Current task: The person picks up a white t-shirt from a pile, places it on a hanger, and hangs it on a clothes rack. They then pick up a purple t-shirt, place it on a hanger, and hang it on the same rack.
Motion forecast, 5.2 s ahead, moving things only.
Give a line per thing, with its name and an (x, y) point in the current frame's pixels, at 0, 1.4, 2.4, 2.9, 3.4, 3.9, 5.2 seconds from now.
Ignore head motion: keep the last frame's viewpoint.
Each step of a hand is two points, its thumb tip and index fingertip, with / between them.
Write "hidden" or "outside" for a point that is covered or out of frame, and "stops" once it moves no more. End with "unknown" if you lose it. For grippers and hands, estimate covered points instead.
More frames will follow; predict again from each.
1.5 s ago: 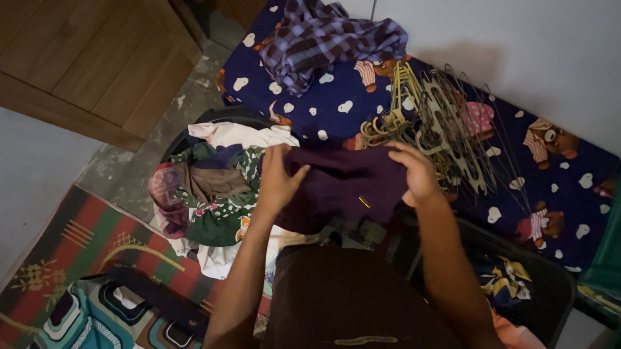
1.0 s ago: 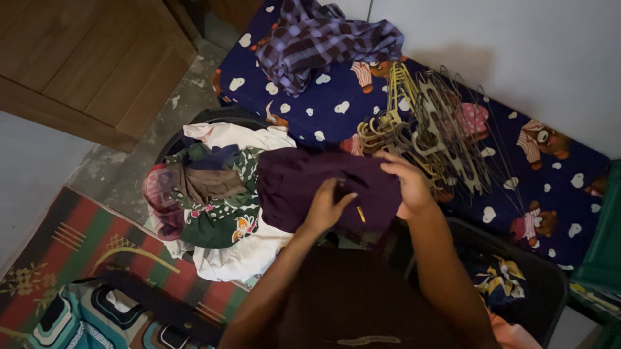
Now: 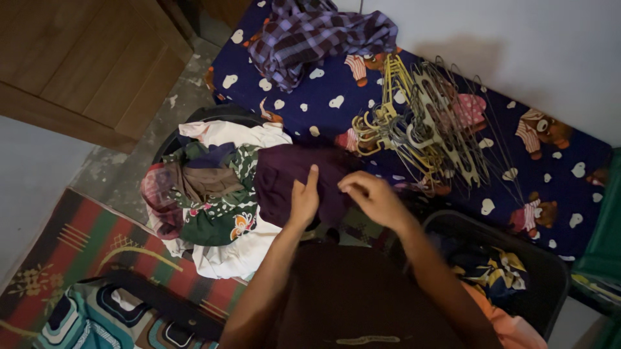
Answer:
dark purple t-shirt: (303, 184) (314, 182) (299, 184) (307, 187) (298, 188) (299, 185) (349, 181)
left hand: (315, 169)/(318, 183) (312, 172)/(317, 176) (303, 180)/(309, 173) (296, 180)/(300, 173) (301, 181)/(305, 177) (320, 180)/(323, 175) (326, 199)/(321, 194)
right hand: (348, 189)/(343, 186) (376, 175)/(378, 178) (333, 211)/(338, 211) (350, 207)/(359, 193) (348, 198)/(344, 196) (338, 211)/(343, 214) (446, 142)/(440, 136)

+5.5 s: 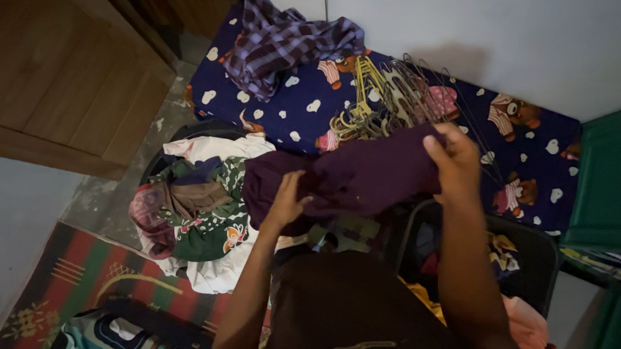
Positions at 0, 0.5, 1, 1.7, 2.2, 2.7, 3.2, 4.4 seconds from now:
dark purple t-shirt: (340, 179) (353, 188) (316, 191) (305, 193) (314, 194) (307, 199) (312, 201) (317, 197)
left hand: (312, 197)/(306, 171) (321, 192)/(315, 172) (303, 157)/(313, 155) (291, 163)/(284, 159) (300, 179)/(300, 173) (301, 167)/(302, 166) (291, 182)/(281, 180) (319, 195)/(321, 189)
right hand: (426, 141)/(425, 133) (462, 161)/(474, 150) (363, 183)/(359, 176) (339, 177)/(332, 177) (374, 164)/(372, 158) (347, 212)/(347, 204) (353, 186)/(344, 184) (365, 186)/(351, 182)

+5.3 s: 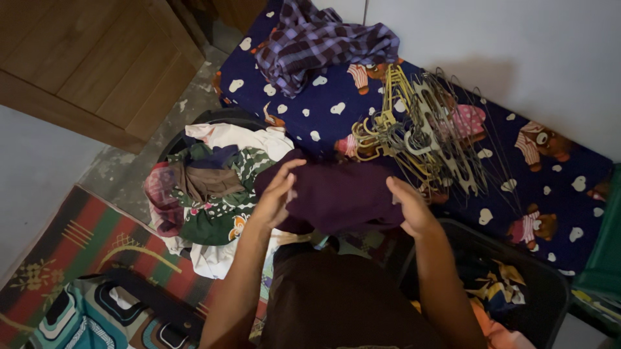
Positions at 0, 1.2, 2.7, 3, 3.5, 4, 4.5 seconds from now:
dark purple t-shirt: (332, 196) (322, 190) (334, 185) (339, 184) stops
thin wire hanger: hidden hidden hidden hidden (476, 118) (508, 123) (538, 123)
left hand: (295, 177)/(302, 163) (328, 211)/(317, 195) (333, 171)/(332, 166) (338, 172)/(337, 169) (339, 174)/(337, 168) (347, 176)/(346, 171) (336, 174)/(333, 170)
right hand: (390, 179)/(374, 179) (379, 170)/(367, 176) (474, 161)/(476, 158) (486, 160)/(493, 147) (491, 150)/(494, 148) (544, 144)/(548, 146) (574, 149)/(569, 148)

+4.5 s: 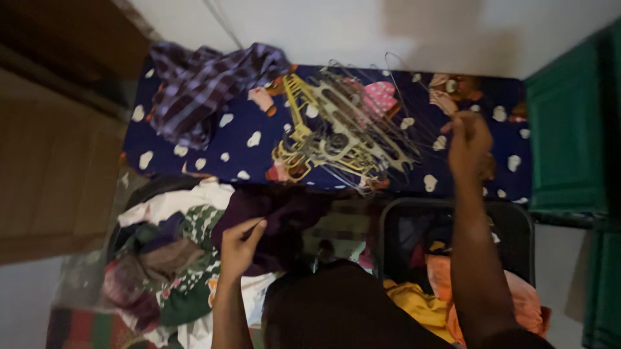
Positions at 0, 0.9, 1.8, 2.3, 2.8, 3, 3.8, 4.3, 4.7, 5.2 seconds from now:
dark purple t-shirt: (272, 228) (232, 255) (244, 280) (299, 282) (336, 277) (309, 275) (268, 259) (269, 267) (269, 269) (264, 269)
thin wire hanger: (419, 105) (310, 207) (350, 235) (448, 199) (422, 216) (411, 223) (340, 212) (329, 227) (321, 233) (316, 236)
left hand: (264, 225)/(262, 221) (164, 267)/(166, 257) (192, 256)/(190, 245) (252, 275)/(259, 245) (281, 214)/(285, 206) (254, 197)/(261, 188) (215, 213)/(215, 211) (231, 246)/(231, 227) (224, 231)/(225, 226) (231, 241)/(224, 232)
right hand: (456, 117)/(453, 117) (291, 232)/(297, 218) (352, 247)/(352, 233) (455, 247)/(463, 249) (512, 278)/(529, 279) (438, 262)/(439, 255) (379, 242)/(390, 234) (369, 261)/(379, 243) (372, 253)/(368, 245) (369, 253)/(373, 247)

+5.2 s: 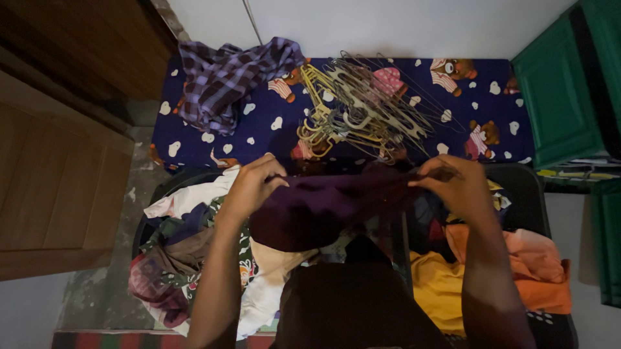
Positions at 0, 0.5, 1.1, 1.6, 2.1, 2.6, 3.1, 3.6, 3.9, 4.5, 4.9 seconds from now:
dark purple t-shirt: (320, 206) (321, 201) (320, 209) (294, 215) (295, 217) (275, 213) (281, 213) (296, 212) (301, 213) (299, 211) (308, 205)
thin wire hanger: (364, 174) (369, 170) (376, 174) (389, 194) (376, 194) (357, 200) (356, 198) (346, 179) (331, 176) (315, 176) (309, 170)
left hand: (286, 183)/(281, 173) (286, 169)/(282, 162) (300, 180)/(298, 172) (299, 178)/(298, 170) (307, 185)/(305, 177) (343, 195)/(346, 186) (354, 196)/(355, 187) (310, 174)/(309, 162) (300, 173)/(300, 160) (271, 170)/(271, 160) (261, 169)/(259, 159)
right hand: (416, 182)/(421, 175) (422, 180)/(418, 173) (429, 180)/(421, 178) (441, 190)/(433, 191) (423, 189)/(416, 190) (376, 193)/(382, 202) (364, 192)/(366, 190) (418, 163)/(417, 163) (363, 196)/(358, 190) (358, 199)/(352, 190) (392, 182)/(389, 171)

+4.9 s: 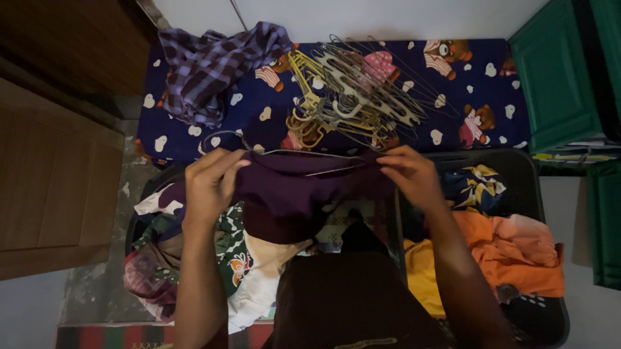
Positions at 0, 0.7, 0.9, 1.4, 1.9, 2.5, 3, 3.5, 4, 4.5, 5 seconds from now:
dark purple t-shirt: (296, 196) (305, 196) (304, 199) (301, 200) (301, 197) (307, 187) (307, 188) (345, 170) (371, 172) (358, 178) (332, 175)
thin wire hanger: (296, 160) (308, 167) (311, 177) (311, 176) (315, 163) (321, 145) (330, 146) (419, 102) (466, 101) (408, 114) (349, 125)
left hand: (245, 160)/(243, 150) (284, 175)/(288, 165) (291, 181)/(294, 173) (286, 180)/(289, 174) (286, 162)/(282, 155) (251, 151)/(247, 143) (252, 150)/(248, 145) (271, 133)/(256, 109) (266, 111)/(273, 105) (304, 134)/(296, 103) (261, 127)/(268, 117)
right hand: (383, 171)/(379, 160) (370, 171)/(365, 162) (372, 162)/(370, 149) (371, 171)/(368, 156) (363, 160)/(364, 152) (408, 145)/(411, 132) (409, 152)/(407, 139) (509, 128)/(500, 124) (597, 128)/(587, 120) (499, 136)/(494, 121) (432, 145)/(427, 131)

